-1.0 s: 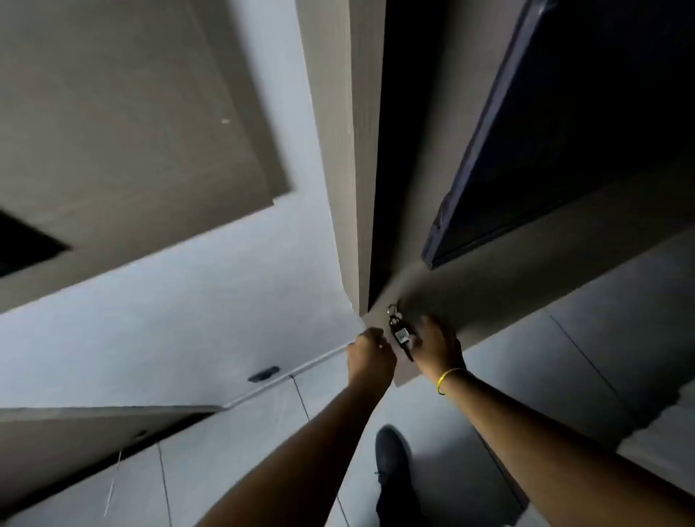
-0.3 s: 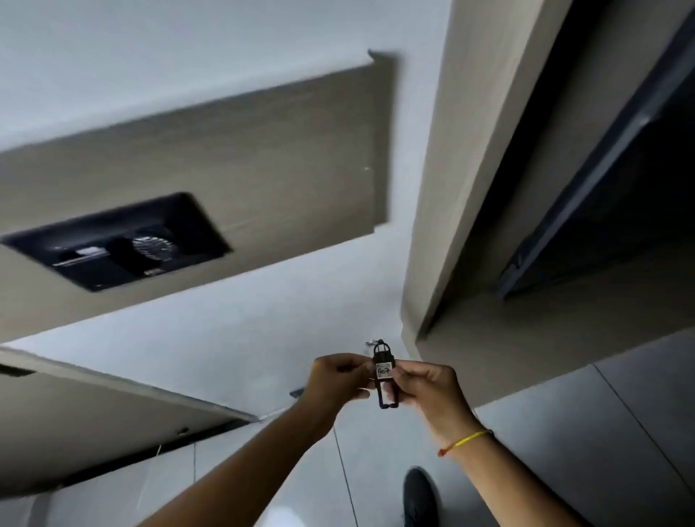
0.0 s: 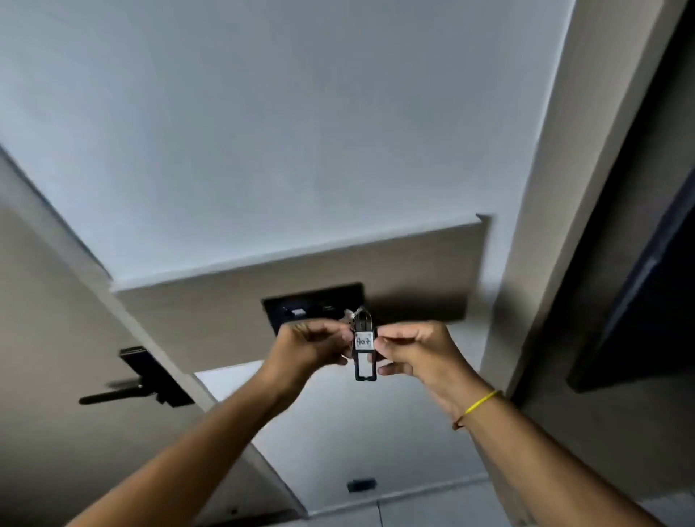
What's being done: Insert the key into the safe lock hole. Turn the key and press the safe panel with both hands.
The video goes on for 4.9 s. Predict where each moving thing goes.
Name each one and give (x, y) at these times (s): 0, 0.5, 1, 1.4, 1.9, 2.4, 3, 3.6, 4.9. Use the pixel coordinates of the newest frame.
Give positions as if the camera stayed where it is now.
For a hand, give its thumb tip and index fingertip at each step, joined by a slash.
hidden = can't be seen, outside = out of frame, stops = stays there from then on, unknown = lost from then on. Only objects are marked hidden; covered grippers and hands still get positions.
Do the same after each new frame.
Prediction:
keys with black labeled fob: (364, 342) (275, 234) (276, 232) (273, 231) (275, 231) (277, 232) (276, 232) (281, 274) (284, 295)
left hand: (351, 340)/(356, 340) (253, 231)/(261, 232) (254, 228)/(264, 227) (251, 228)/(260, 226) (254, 228)/(263, 228) (255, 228)/(264, 227) (256, 230)/(261, 234) (267, 288)/(273, 286) (269, 292)/(270, 299)
right hand: (377, 345)/(366, 339) (289, 236)/(284, 224) (289, 233)/(285, 220) (287, 233)/(285, 221) (291, 233)/(285, 222) (291, 233)/(286, 222) (293, 236)/(288, 223) (300, 280)/(308, 287) (301, 291)/(309, 303)

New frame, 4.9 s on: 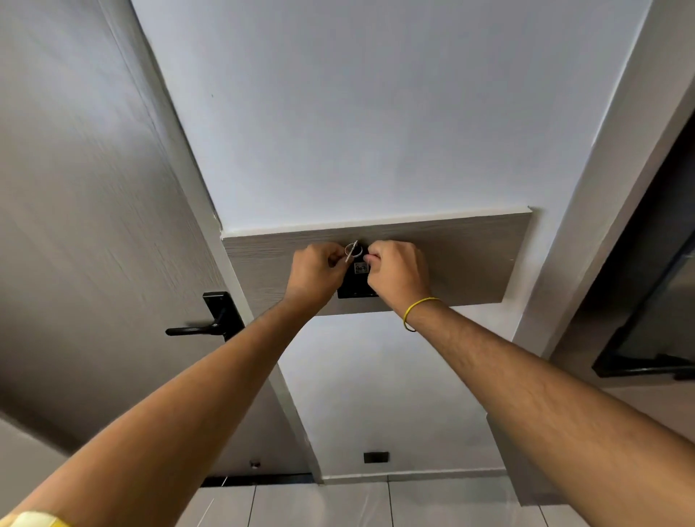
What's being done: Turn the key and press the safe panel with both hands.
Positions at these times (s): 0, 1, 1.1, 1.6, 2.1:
left hand: (347, 257)/(346, 263) (278, 266)/(274, 223) (277, 268)/(275, 224) (276, 275)/(273, 229) (275, 279)/(273, 230)
right hand: (373, 259)/(379, 269) (446, 250)/(456, 210) (446, 250)/(457, 210) (445, 256)/(456, 211) (447, 260)/(458, 211)

